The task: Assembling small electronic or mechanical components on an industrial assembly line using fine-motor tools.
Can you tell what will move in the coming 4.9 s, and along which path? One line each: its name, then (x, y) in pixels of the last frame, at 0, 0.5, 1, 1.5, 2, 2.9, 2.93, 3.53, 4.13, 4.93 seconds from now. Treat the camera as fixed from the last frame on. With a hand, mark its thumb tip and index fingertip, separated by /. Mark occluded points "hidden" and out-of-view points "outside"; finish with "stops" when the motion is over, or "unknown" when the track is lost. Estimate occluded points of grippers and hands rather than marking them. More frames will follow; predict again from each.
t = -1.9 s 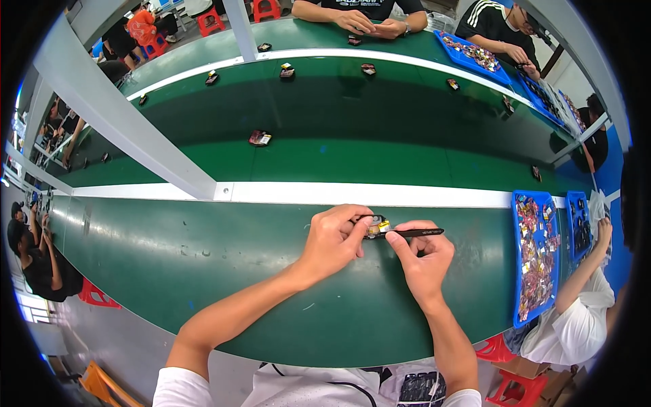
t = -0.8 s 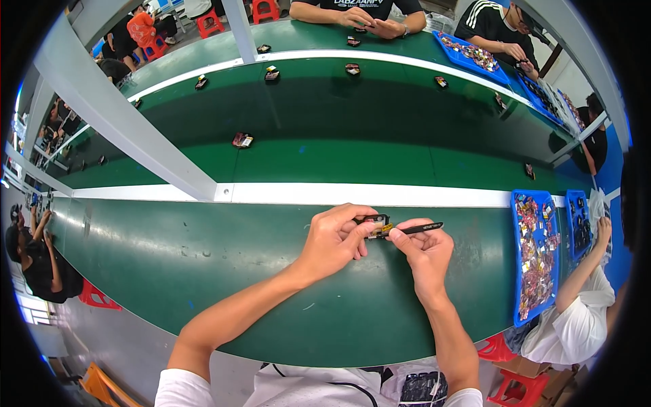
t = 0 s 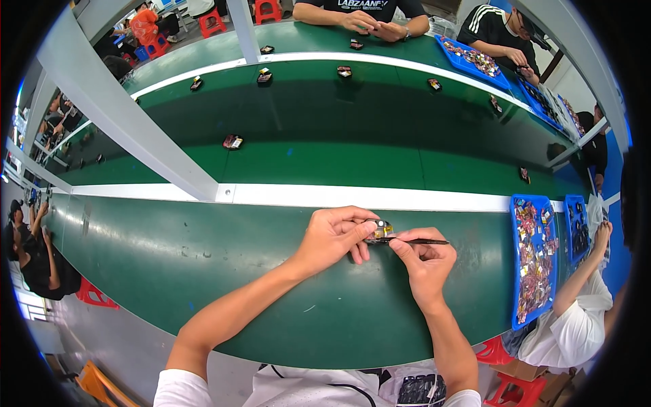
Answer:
black tweezers: (417, 241) (415, 244) (413, 243) (410, 243) (409, 247) (406, 257) (405, 257) (396, 247) (404, 244) (402, 255)
small black module with battery: (380, 231) (377, 230) (374, 232) (374, 232) (373, 233) (373, 232) (373, 232) (370, 217) (315, 152) (315, 152)
left hand: (372, 225)/(378, 220) (369, 223)/(374, 218) (367, 225)/(374, 222) (366, 222)/(373, 219) (366, 221)/(373, 220) (367, 231)/(375, 222) (367, 232)/(375, 222) (364, 216)/(365, 209) (361, 212)/(361, 198) (372, 252)/(375, 248)
right hand: (394, 239)/(402, 236) (390, 243)/(396, 241) (387, 242)/(394, 239) (386, 243)/(394, 238) (383, 244)/(390, 242) (383, 250)/(385, 252) (383, 249)/(385, 252) (379, 244)/(384, 242) (387, 242)/(394, 239) (384, 252)/(392, 250)

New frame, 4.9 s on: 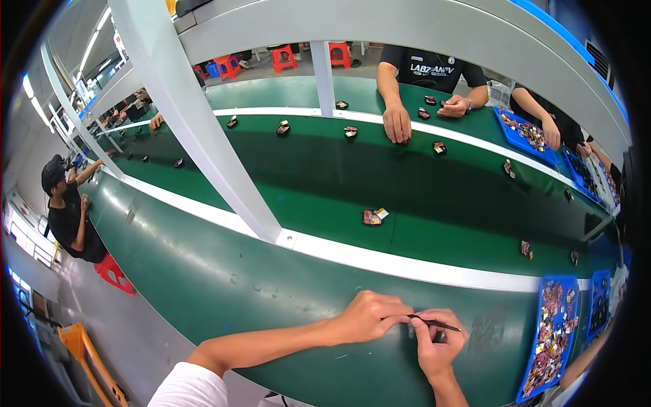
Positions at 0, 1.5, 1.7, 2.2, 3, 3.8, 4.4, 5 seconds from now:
black tweezers: (431, 323) (427, 336) (423, 338) (433, 336) (450, 329) (460, 324) (467, 322) (471, 323)
left hand: (404, 316)/(408, 313) (404, 319)/(415, 311) (407, 319)/(421, 311) (415, 320)/(431, 313) (431, 319)/(444, 311) (439, 316)/(451, 309) (443, 316)/(455, 310) (448, 314)/(461, 309)
right hand: (415, 318)/(423, 317) (412, 322)/(422, 322) (413, 325)/(422, 325) (421, 325)/(432, 324) (437, 322)/(449, 320) (450, 318)/(459, 316) (457, 316)/(464, 316) (462, 318)/(469, 317)

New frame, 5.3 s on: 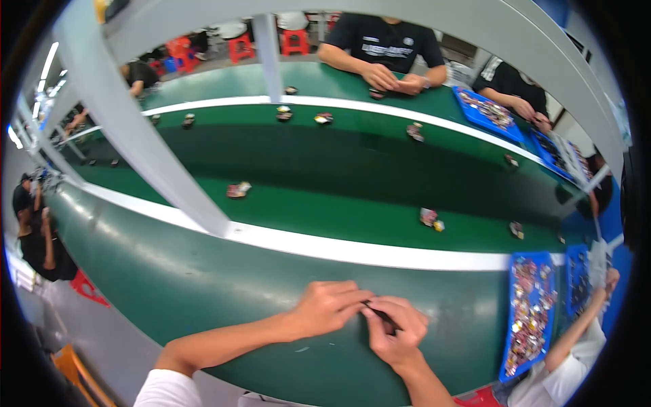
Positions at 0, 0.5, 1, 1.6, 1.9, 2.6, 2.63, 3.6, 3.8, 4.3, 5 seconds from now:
black tweezers: (382, 316) (390, 318) (396, 316) (404, 316) (407, 317) (426, 313) (427, 313) (447, 297) (447, 294) (440, 296) (436, 294)
small black module with battery: (429, 218) (429, 218) (429, 218) (429, 218) (429, 218) (429, 218) (429, 218) (429, 218) (429, 218) (413, 218) (435, 287)
left hand: (361, 303)/(369, 295) (367, 302)/(377, 294) (374, 302)/(384, 293) (381, 302)/(391, 295) (383, 302)/(392, 296) (394, 302)/(405, 294) (395, 301)/(407, 293) (402, 278)/(406, 265) (392, 212)/(392, 205) (393, 207)/(389, 203) (397, 263)/(394, 264)
right hand: (370, 309)/(376, 304) (377, 306)/(385, 303) (384, 306)/(392, 303) (392, 308)/(402, 304) (393, 309)/(403, 305) (411, 309)/(418, 306) (411, 309)/(419, 306) (432, 294)/(441, 291) (433, 292)/(441, 288) (430, 295)/(436, 293) (428, 295)/(434, 294)

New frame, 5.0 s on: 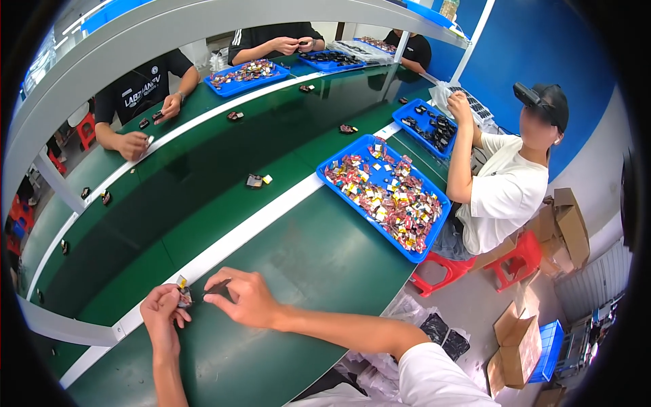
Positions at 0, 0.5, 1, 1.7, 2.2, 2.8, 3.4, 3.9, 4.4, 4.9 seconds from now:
black tweezers: (217, 289) (228, 286) (236, 270) (236, 288) (238, 282) (241, 273) (236, 281) (244, 283) (249, 289) (249, 287)
small black module with battery: (183, 295) (196, 304) (195, 300) (204, 298) (207, 300) (210, 293) (209, 300) (212, 295) stops
left hand: (173, 289)/(177, 290) (192, 301)/(193, 297) (190, 294)/(193, 290) (200, 295)/(200, 289) (202, 296)/(202, 290) (206, 300)/(209, 283) (202, 304)/(205, 290) (203, 295)/(210, 284) stops
right hand: (209, 296)/(215, 290) (218, 294)/(222, 290) (227, 278)/(230, 269) (226, 295)/(227, 289) (227, 293)/(229, 288) (232, 286)/(232, 279) (225, 294)/(224, 288) (231, 294)/(232, 288) (232, 298)/(233, 293) (235, 294)/(237, 288)

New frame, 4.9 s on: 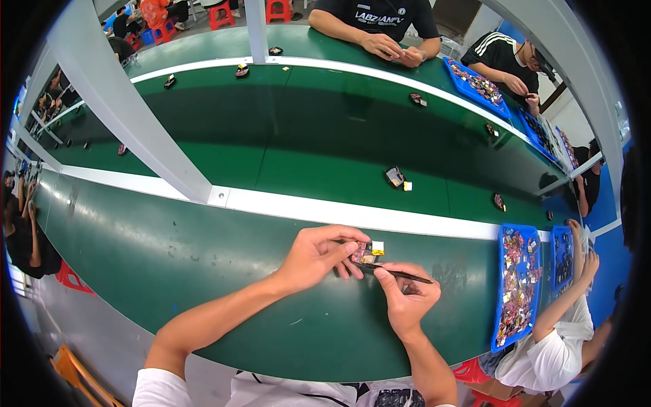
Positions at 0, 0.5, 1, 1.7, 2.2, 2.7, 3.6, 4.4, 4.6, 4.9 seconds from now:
black tweezers: (399, 274) (403, 268) (405, 276) (399, 293) (401, 291) (405, 281) (411, 269) (422, 264) (427, 261) (431, 262)
small black module with battery: (366, 253) (375, 257) (385, 259) (389, 262) (414, 265) (416, 264) (322, 150) stops
small black module with battery: (396, 177) (396, 177) (396, 177) (396, 177) (396, 177) (396, 177) (366, 175) (405, 237) (414, 246) (419, 249)
left hand: (354, 244)/(366, 239) (360, 249)/(370, 244) (366, 247)/(373, 241) (370, 256)/(372, 251) (378, 260)/(377, 252) (374, 248)/(377, 241) (356, 158)/(342, 160) (382, 214)/(379, 215) (390, 228)/(390, 227) (398, 240)/(399, 230)
right hand: (379, 268)/(386, 265) (386, 265)/(389, 262) (383, 271)/(393, 265) (377, 279)/(381, 280) (381, 278)/(385, 277) (389, 271)/(395, 271) (398, 265)/(409, 264) (406, 265)/(412, 260) (414, 263)/(420, 256) (423, 264)/(426, 257)

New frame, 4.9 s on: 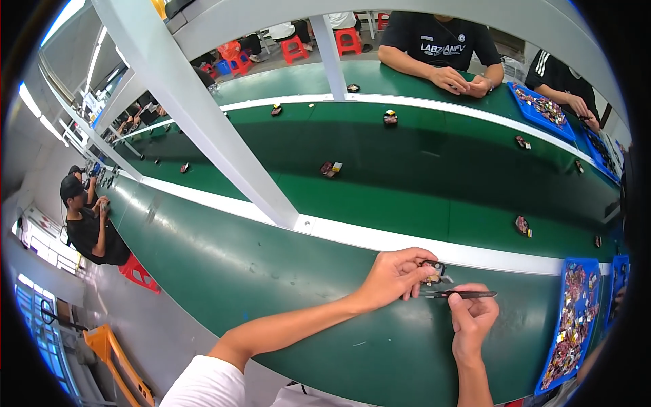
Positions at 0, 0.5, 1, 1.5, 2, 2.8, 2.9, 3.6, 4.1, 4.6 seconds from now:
black tweezers: (463, 294) (467, 293) (469, 295) (474, 292) (478, 289) (488, 299) (489, 299) (493, 299) (497, 299) (500, 299)
small black module with battery: (433, 273) (434, 271) (440, 275) (444, 276) (447, 277) (462, 286) (463, 286) (475, 285) (480, 285) (482, 284)
left hand: (430, 268)/(434, 259) (428, 268)/(432, 260) (433, 274)/(437, 263) (439, 278)/(444, 264) (440, 280)/(447, 266) (453, 278)/(460, 274) (454, 279)/(461, 275) (462, 279)/(468, 274) (465, 280)/(472, 273) (468, 276)/(473, 274)
right hand: (452, 296)/(458, 289) (451, 292)/(460, 285) (452, 292)/(459, 288) (456, 290)/(464, 286) (460, 288)/(464, 284) (469, 294)/(475, 292) (469, 294)/(475, 292) (473, 297)/(479, 295) (480, 296)/(485, 293) (481, 295)/(486, 294)

